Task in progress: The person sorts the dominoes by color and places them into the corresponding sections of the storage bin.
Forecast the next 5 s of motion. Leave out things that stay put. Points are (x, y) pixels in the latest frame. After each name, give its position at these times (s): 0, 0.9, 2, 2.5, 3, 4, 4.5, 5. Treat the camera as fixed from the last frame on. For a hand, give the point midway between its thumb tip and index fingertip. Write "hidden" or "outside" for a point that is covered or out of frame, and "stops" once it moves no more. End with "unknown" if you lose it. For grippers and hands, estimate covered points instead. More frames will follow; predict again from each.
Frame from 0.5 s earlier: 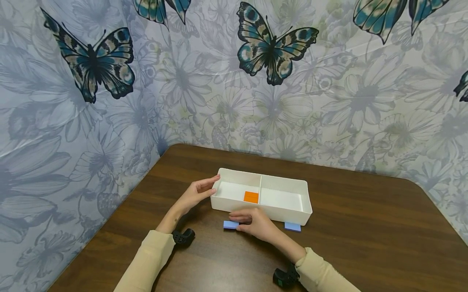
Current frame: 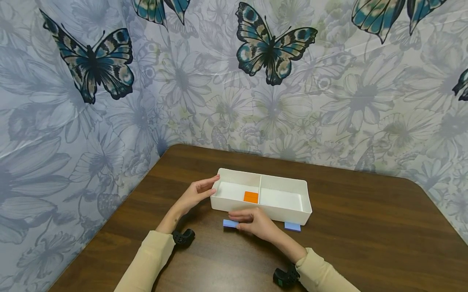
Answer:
light blue domino: (230, 224) (241, 214) (273, 188) (269, 194) (269, 200) stops
right hand: (232, 222) (243, 212) (276, 187) (272, 192) (272, 195) (265, 197) (265, 195) (275, 185)

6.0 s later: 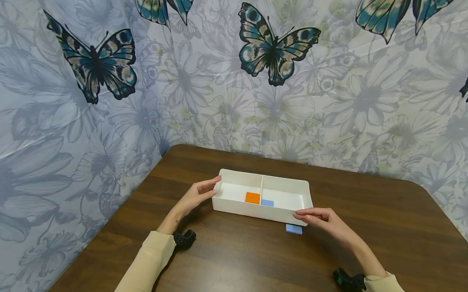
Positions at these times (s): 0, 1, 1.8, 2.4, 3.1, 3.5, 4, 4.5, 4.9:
light blue domino: (294, 230) (294, 229) (291, 234) (292, 226) (291, 217) (289, 208) (285, 199) (280, 191) (277, 188)
right hand: (302, 218) (296, 232) (293, 235) (295, 226) (295, 216) (293, 208) (288, 199) (283, 192) (280, 188)

